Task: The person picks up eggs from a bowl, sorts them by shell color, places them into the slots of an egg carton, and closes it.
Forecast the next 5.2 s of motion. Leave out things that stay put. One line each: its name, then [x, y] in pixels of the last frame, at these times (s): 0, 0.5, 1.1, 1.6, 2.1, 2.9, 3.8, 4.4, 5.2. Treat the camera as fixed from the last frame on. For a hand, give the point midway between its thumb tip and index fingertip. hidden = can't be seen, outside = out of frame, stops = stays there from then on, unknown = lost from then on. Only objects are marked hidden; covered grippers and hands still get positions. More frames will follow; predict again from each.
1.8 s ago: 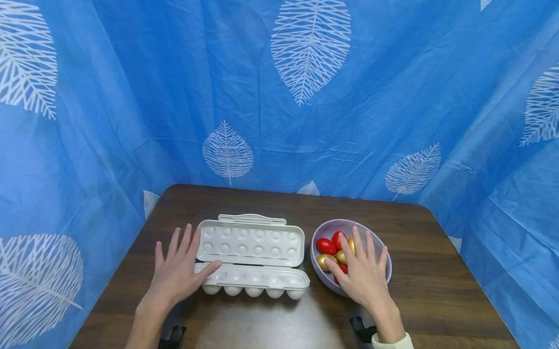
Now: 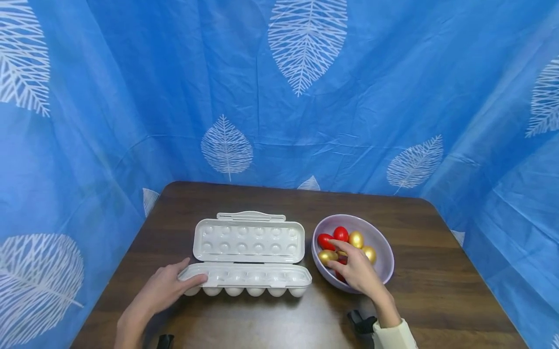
golden egg: [328, 257] [328, 257] [325, 254] [326, 248] [332, 241] [233, 264] [197, 262] stops
left hand: [196, 269] [199, 278] [202, 280] [200, 278] [201, 278] [196, 277] stops
right hand: [329, 253] [325, 255] [324, 256] [327, 249] [335, 244] [231, 268] [196, 266] [196, 266] [277, 265]

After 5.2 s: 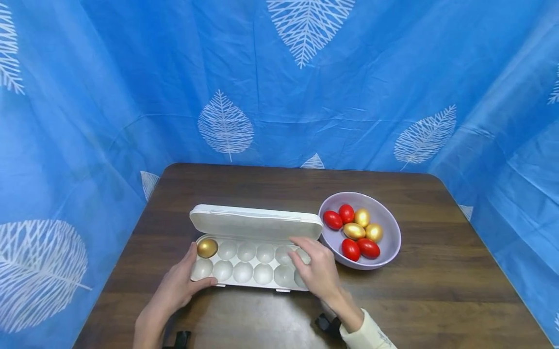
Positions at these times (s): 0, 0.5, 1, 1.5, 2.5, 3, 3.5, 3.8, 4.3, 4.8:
golden egg: [354, 231] [354, 231] [352, 230] [347, 232] [348, 226] [333, 237] [276, 264] [254, 261] [229, 251] [226, 250]
right hand: [290, 247] [348, 233] [352, 231] [348, 232] [349, 228] [332, 241] [276, 268] [252, 265] [227, 253] [224, 252]

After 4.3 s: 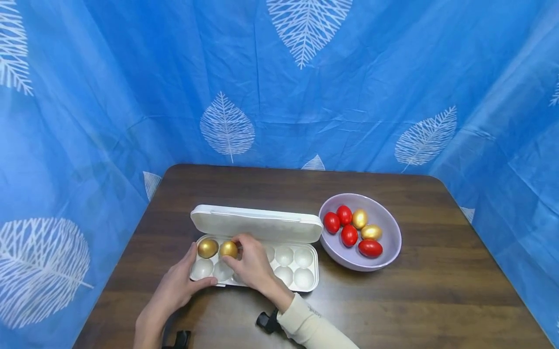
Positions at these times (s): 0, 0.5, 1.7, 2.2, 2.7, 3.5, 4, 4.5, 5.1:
golden egg: [371, 233] [371, 233] [371, 233] [371, 233] [371, 233] [366, 224] [362, 218] stops
right hand: [227, 252] [224, 252] [273, 259] [330, 253] [362, 230] [365, 220] [363, 217] stops

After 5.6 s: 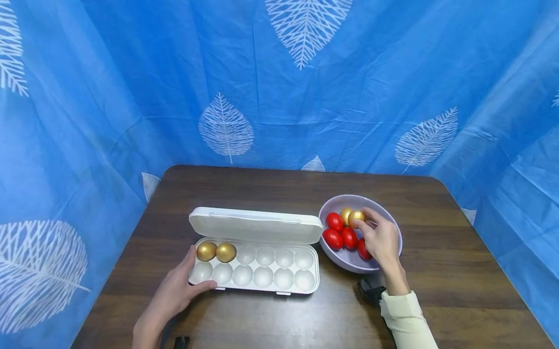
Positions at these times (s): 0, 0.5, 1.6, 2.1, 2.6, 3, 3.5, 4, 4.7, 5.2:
golden egg: [356, 219] [357, 219] [305, 254] [270, 258] [251, 253] [246, 253] stops
right hand: [361, 216] [361, 218] [308, 256] [270, 257] [251, 252] [244, 250] [243, 253] [248, 258] [295, 261] [320, 248]

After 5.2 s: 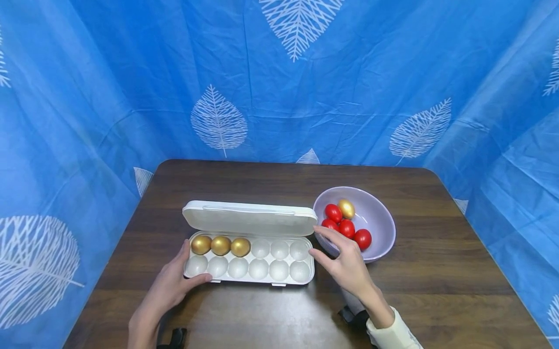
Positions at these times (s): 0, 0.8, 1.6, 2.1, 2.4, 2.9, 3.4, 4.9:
golden egg: [346, 208] [346, 208] [346, 208] [343, 210] [339, 214] [339, 215] [339, 217] [334, 214]
right hand: [314, 242] [343, 209] [344, 205] [342, 207] [340, 212] [341, 213] [339, 215] [336, 216]

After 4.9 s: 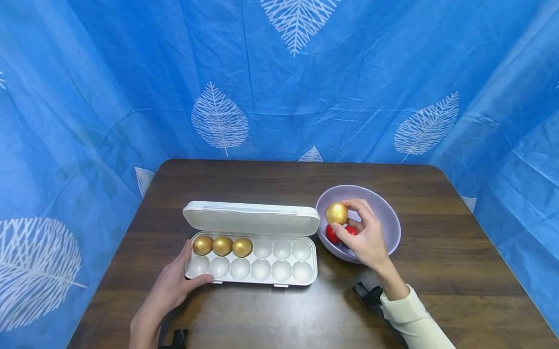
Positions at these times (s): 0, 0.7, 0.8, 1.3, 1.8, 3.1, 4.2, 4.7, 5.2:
golden egg: [336, 214] [295, 244] [289, 247] [272, 247] [263, 248] stops
right hand: [338, 216] [295, 248] [289, 251] [272, 251] [261, 251] [294, 252] [337, 221] [332, 227] [331, 231]

